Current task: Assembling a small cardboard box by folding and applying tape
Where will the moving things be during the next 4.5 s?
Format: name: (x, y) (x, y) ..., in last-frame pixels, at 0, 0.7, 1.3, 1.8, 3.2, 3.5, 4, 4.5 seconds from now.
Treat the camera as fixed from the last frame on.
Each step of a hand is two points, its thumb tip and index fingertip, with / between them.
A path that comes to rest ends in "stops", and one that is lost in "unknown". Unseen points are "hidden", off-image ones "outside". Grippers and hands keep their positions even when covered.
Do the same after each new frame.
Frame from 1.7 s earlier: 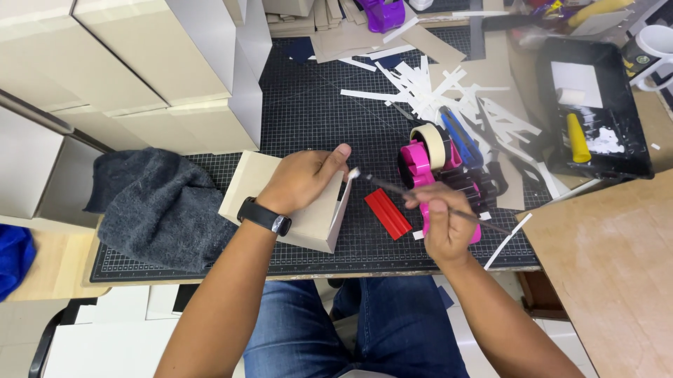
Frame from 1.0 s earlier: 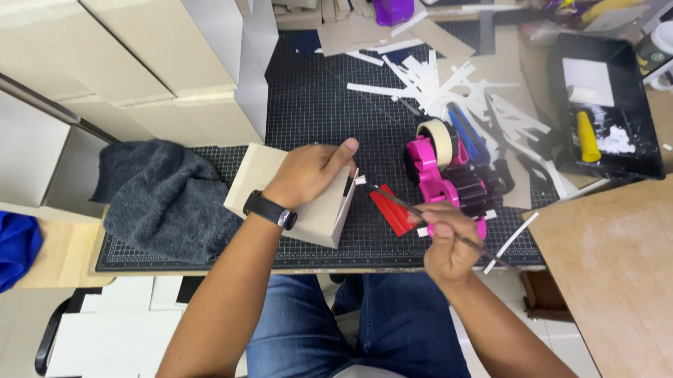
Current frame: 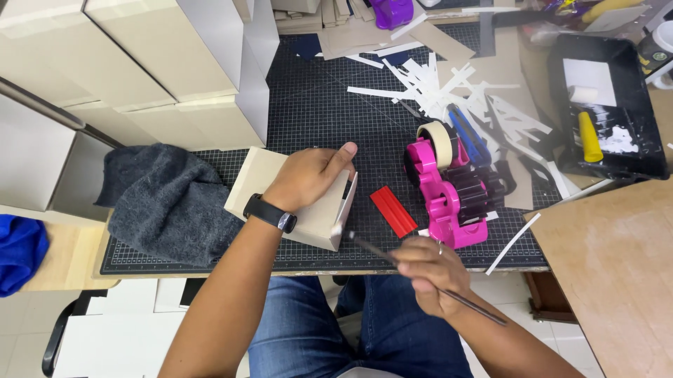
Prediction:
small beige cardboard box: (294, 201) (293, 201) (296, 211) (293, 213) (308, 199) (305, 195) (301, 179) (300, 177)
thin dark glue brush: (421, 277) (538, 196) (627, 174) (607, 167) stops
left hand: (351, 146)/(352, 186) (354, 146)/(339, 184) (367, 200)/(337, 222) (348, 182)/(350, 177) (352, 179)/(368, 169) (313, 189)/(322, 155) (310, 237)/(312, 200) (311, 232)/(312, 199)
right hand: (418, 281)/(403, 268) (527, 170)/(504, 171) (624, 170)/(629, 159) (355, 261)/(370, 195) (351, 238)/(356, 223) (350, 229)/(349, 204) (348, 211)/(346, 188) (349, 207)/(351, 187)

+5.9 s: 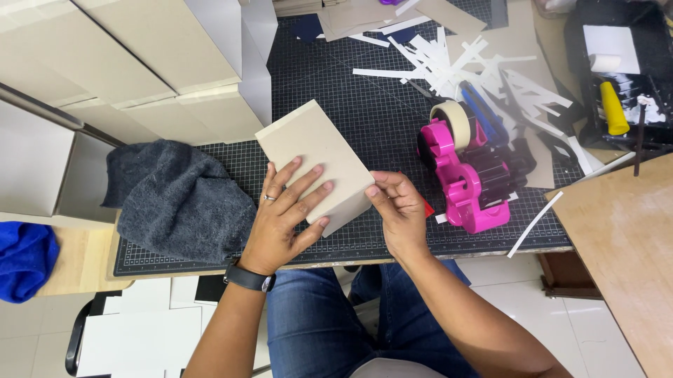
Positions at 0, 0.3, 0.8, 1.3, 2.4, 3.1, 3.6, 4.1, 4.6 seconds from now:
left hand: (331, 216)/(334, 185) (331, 217)/(334, 186) (332, 218)/(335, 186) (332, 220)/(337, 188) (340, 193)/(352, 185) (337, 193)/(353, 184) (330, 195)/(352, 183) (325, 191)/(350, 183) (324, 194)/(350, 184)
right hand: (370, 188)/(373, 173) (370, 188)/(373, 173) (370, 190)/(374, 173) (373, 186)/(372, 180) (369, 185)/(368, 181) (368, 189)/(368, 178) (429, 188)/(414, 194) (532, 146)/(502, 138) (498, 146)/(492, 147)

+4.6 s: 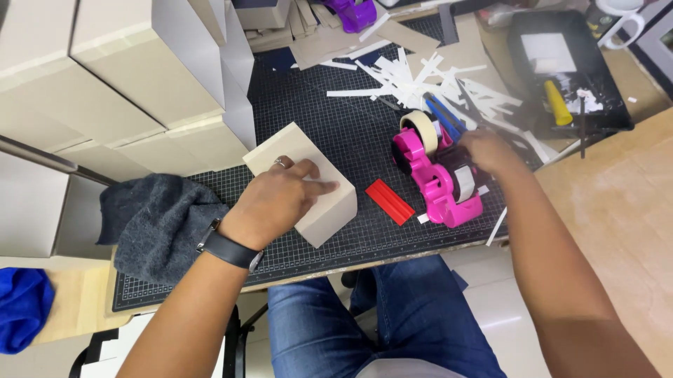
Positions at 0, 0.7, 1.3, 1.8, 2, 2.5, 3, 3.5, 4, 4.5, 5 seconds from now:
piece of masking tape: hidden (459, 175) (427, 173) (346, 195) (344, 195) (346, 195) (347, 197) (347, 198) (344, 192) stops
left hand: (310, 202)/(332, 190) (314, 197)/(331, 190) (316, 196)/(333, 187) (328, 179)/(330, 184) (333, 181)/(332, 185) (338, 186)/(334, 185) (347, 182)/(334, 184) (344, 188)/(334, 191) (343, 196)/(334, 188) (340, 206)/(336, 190) (337, 218)/(334, 190)
right hand: (465, 145)/(460, 147) (467, 165)/(478, 169) (436, 176)/(435, 173) (361, 211)/(352, 198) (359, 213)/(351, 199) (358, 213)/(349, 198) (358, 211)/(349, 199) (353, 204)/(349, 203) (346, 197)/(349, 206) (342, 196)/(344, 197) (335, 210)/(343, 202)

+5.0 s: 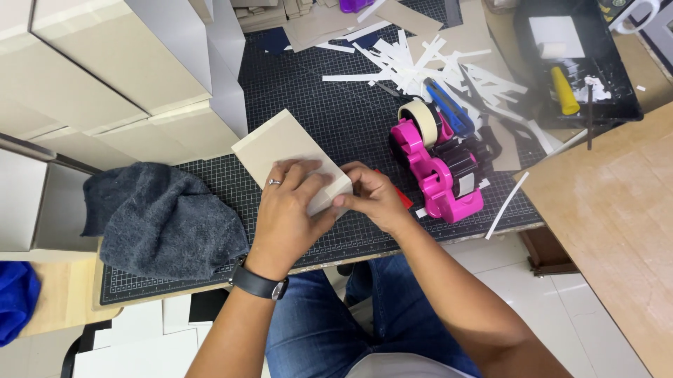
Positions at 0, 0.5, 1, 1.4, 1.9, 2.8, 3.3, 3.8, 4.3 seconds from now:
piece of masking tape: (466, 184) (466, 184) (464, 183) (466, 183) (337, 211) (305, 212) stops
left hand: (334, 209)/(332, 180) (329, 186)/(329, 182) (302, 196)/(307, 189) (291, 211)/(301, 193) (297, 215)/(302, 191) (295, 207)/(301, 191) (301, 206)/(303, 191) stops
right hand: (333, 201)/(341, 192) (391, 189)/(376, 205) (470, 181)/(478, 176) (469, 183)/(474, 180) (355, 228)/(349, 213) (325, 229)/(315, 214) (323, 230)/(314, 214) (312, 219)/(313, 219) (309, 215)/(312, 222)

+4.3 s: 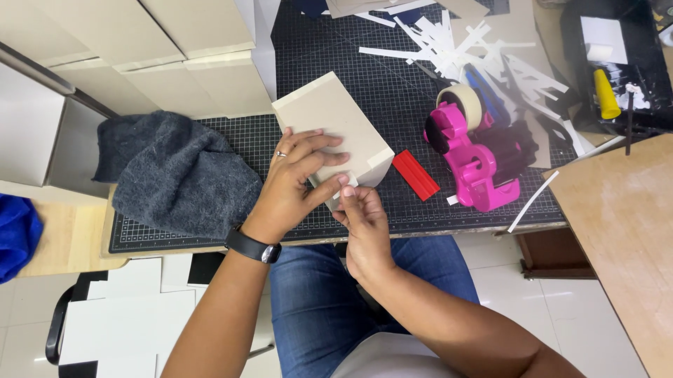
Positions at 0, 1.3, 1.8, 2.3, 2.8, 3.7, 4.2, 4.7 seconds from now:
piece of masking tape: hidden hidden hidden hidden hidden (507, 171) (376, 187) (363, 176)
left hand: (347, 180)/(347, 159) (357, 183)/(352, 162) (369, 200)/(352, 164) (361, 182)/(349, 167) (354, 168)/(351, 161) (357, 167)/(353, 164) (352, 154)/(354, 152) (361, 159)/(357, 150)
right hand: (345, 188)/(346, 196) (359, 198)/(350, 196) (413, 230)/(410, 217) (549, 136)/(529, 129) (512, 118)/(509, 126) (513, 168)/(518, 162) (396, 207)/(385, 191) (379, 198)/(365, 180)

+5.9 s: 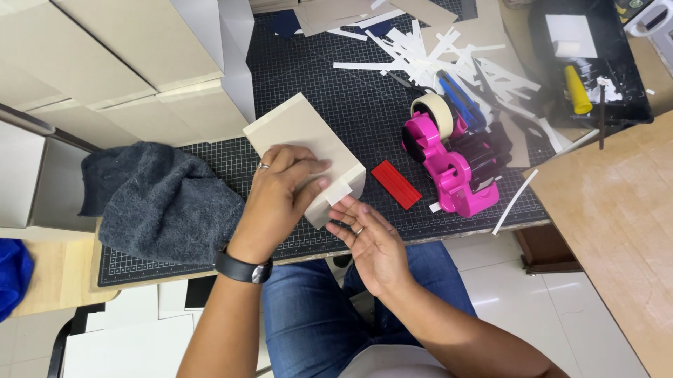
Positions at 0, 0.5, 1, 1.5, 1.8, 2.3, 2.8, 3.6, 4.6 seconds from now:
small beige cardboard box: (304, 159) (303, 158) (302, 160) (303, 162) (300, 164) (301, 164) (300, 167) (319, 163) (324, 178)
red plastic squeegee: (396, 184) (388, 183) (394, 177) (415, 165) (346, 173) (359, 152) (361, 157) (404, 169) (385, 179)
piece of masking tape: (353, 172) (352, 173) (350, 175) (350, 177) (349, 177) (346, 178) (347, 178) (367, 191) (372, 203)
piece of masking tape: (317, 203) (315, 204) (314, 205) (313, 206) (310, 204) (312, 204) (311, 206) (324, 212) (348, 226)
piece of masking tape: (336, 192) (337, 187) (332, 190) (332, 192) (328, 192) (329, 191) (330, 192) (345, 201) (361, 215)
left hand: (327, 181)/(327, 170) (349, 185)/(332, 169) (358, 190)/(327, 168) (345, 212)/(321, 162) (332, 209)/(304, 154) (331, 211)/(299, 155) (302, 200)/(355, 149) (348, 214)/(344, 207) (367, 219)/(372, 216)
right hand: (364, 209)/(343, 195) (380, 193)/(384, 170) (393, 193)/(397, 165) (407, 172)/(426, 139) (346, 188)/(341, 154) (364, 170)/(356, 136) (358, 162)/(351, 141) (397, 176)/(406, 131) (389, 198)/(383, 164)

